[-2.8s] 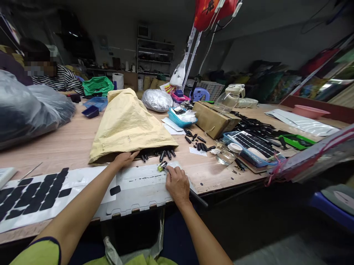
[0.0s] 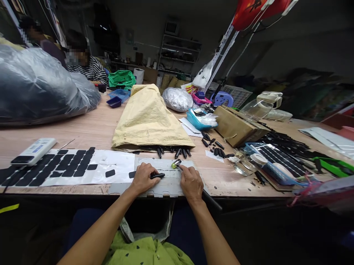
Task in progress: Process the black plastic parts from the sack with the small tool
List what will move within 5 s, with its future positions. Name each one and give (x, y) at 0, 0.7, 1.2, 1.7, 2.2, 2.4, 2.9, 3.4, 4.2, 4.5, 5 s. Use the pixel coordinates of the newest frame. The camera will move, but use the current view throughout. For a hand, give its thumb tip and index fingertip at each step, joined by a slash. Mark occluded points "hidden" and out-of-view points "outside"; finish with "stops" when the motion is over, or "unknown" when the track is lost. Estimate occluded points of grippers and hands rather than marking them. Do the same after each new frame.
small mallet with yellow-green tip and black handle: (195, 184) (195, 184) (194, 184) (195, 184) (179, 189) (172, 192) (175, 192) (196, 184) stops
left hand: (159, 178)/(158, 175) (156, 215)/(158, 204) (144, 148)/(146, 147) (155, 177)/(156, 174) (155, 180)/(155, 176) (155, 181)/(154, 176) (155, 181)/(155, 177) (156, 182)/(156, 179) (165, 154)/(157, 155) (158, 156)/(155, 158) (156, 177)/(154, 173)
right hand: (185, 171)/(180, 165) (184, 171)/(180, 165) (184, 172)/(181, 165) (183, 171)/(181, 165) (173, 179)/(169, 171) (166, 184)/(161, 175) (170, 182)/(165, 175) (186, 171)/(182, 166) stops

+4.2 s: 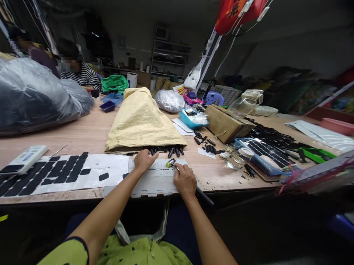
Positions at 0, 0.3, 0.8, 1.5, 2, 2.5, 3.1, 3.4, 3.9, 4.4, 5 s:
small mallet with yellow-green tip and black handle: (189, 182) (190, 182) (189, 182) (165, 191) (180, 180) (183, 177) stops
black plastic part: hidden hidden (150, 174) (147, 174) (149, 175) (147, 199) hidden hidden hidden hidden hidden
left hand: (158, 154)/(150, 156) (151, 157)/(148, 159) (149, 177)/(148, 173) (149, 177)/(150, 173) (149, 178)/(150, 174) (147, 206)/(150, 199) (149, 209)/(146, 206) (148, 207)/(147, 205) (149, 206)/(148, 204) (149, 205)/(148, 204) (143, 178)/(141, 172)
right hand: (178, 170)/(175, 165) (177, 170)/(175, 165) (178, 170)/(175, 164) (160, 178)/(154, 171) (172, 171)/(168, 164) (172, 167)/(168, 162) (172, 167)/(168, 162) (172, 167)/(168, 162) (181, 154)/(180, 151) (176, 153)/(178, 154) (159, 174)/(160, 172)

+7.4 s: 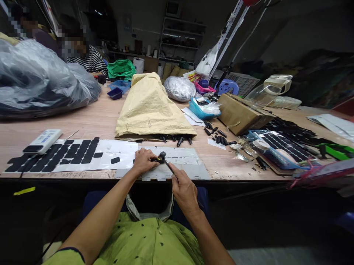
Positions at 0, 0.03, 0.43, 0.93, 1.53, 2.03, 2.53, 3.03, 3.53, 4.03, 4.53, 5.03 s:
small mallet with yellow-green tip and black handle: (178, 179) (178, 178) (177, 180) (177, 179) (181, 178) (193, 176) (192, 177) (199, 179) (200, 179) (182, 179) (179, 180) (193, 174)
black plastic part: hidden hidden hidden hidden hidden hidden hidden (181, 140) (166, 154) (160, 161) (158, 161) (162, 162)
left hand: (159, 163)/(160, 160) (159, 163)/(160, 160) (158, 164)/(158, 159) (158, 164)/(158, 161) (159, 163)/(158, 160) (159, 165)/(159, 162) (156, 198)/(159, 191) (182, 143)/(177, 143) (164, 157)/(164, 155) (160, 164)/(160, 160) stops
right hand: (175, 176)/(169, 163) (176, 176)/(169, 163) (175, 178)/(168, 165) (174, 177)/(168, 164) (180, 177)/(174, 163) (190, 171)/(183, 161) (186, 171)/(181, 161) (194, 174)/(188, 164) (194, 173)/(189, 163) (180, 174)/(175, 165) (177, 175)/(170, 165) (189, 170)/(184, 161)

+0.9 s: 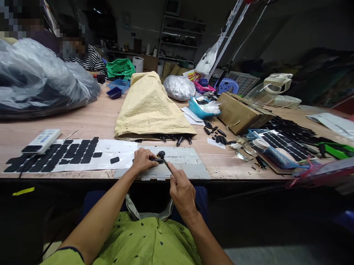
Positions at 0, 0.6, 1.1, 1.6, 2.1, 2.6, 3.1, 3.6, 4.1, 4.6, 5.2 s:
small mallet with yellow-green tip and black handle: (176, 178) (181, 178) (193, 175) (192, 176) (199, 178) (200, 178) (182, 179) (178, 179) (192, 174) (197, 169) (196, 169)
black plastic part: hidden hidden hidden hidden (180, 140) (166, 154) (159, 161) (158, 160) (161, 161) (160, 178) hidden
left hand: (158, 163)/(158, 160) (158, 163)/(158, 160) (159, 165)/(159, 161) (156, 197)/(158, 191) (182, 143)/(177, 143) (163, 156)/(164, 154) (159, 163)/(160, 160) (159, 163)/(161, 161) (159, 164)/(160, 161) (159, 182)/(160, 177) (156, 139)/(158, 137)
right hand: (174, 176)/(168, 163) (179, 176)/(174, 163) (190, 171)/(182, 161) (186, 170)/(181, 161) (194, 173)/(187, 163) (194, 172)/(188, 163) (180, 173)/(175, 165) (177, 174)/(169, 165) (189, 169)/(184, 161) (191, 163)/(186, 157) (189, 161)/(185, 155)

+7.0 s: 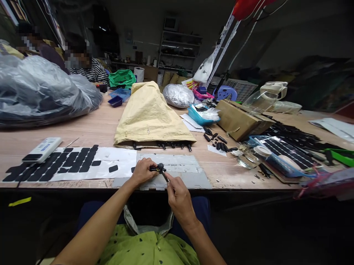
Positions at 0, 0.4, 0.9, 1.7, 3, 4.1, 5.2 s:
small mallet with yellow-green tip and black handle: (174, 190) (182, 187) (173, 189) (194, 176) (191, 173) (181, 183) (197, 182)
left hand: (157, 171)/(158, 169) (158, 172)/(158, 168) (157, 172)/(158, 169) (160, 172)/(159, 168) (155, 163)/(152, 163) (162, 167)/(161, 165) (149, 234)/(152, 235)
right hand: (171, 182)/(165, 171) (177, 180)/(173, 170) (170, 182)/(164, 171) (186, 166)/(182, 161) (183, 164)/(182, 160) (175, 176)/(171, 167) (189, 170)/(185, 164)

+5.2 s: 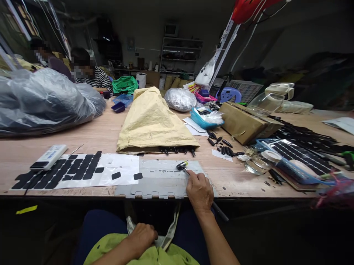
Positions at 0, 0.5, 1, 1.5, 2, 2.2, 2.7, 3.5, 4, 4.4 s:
small mallet with yellow-green tip and black handle: (201, 189) (201, 187) (201, 188) (200, 188) (187, 182) (180, 186) (183, 186) (198, 183) stops
black plastic part: hidden hidden hidden (163, 167) (164, 167) (162, 168) (162, 168) (163, 174) (160, 204) (158, 209)
left hand: (153, 244)/(155, 245) (161, 154)/(163, 155) (165, 146)/(165, 144) (165, 171)/(164, 167) (164, 170)/(164, 168) (164, 171)/(164, 169) (164, 171)/(164, 169) (163, 178)/(163, 174) (158, 207)/(160, 202) (155, 213)/(158, 210)
right hand: (193, 177)/(188, 170) (192, 177)/(189, 170) (192, 177)/(189, 170) (191, 176)/(189, 170) (182, 173)/(178, 166) (175, 176)/(170, 168) (179, 176)/(175, 168) (190, 172)/(187, 166) stops

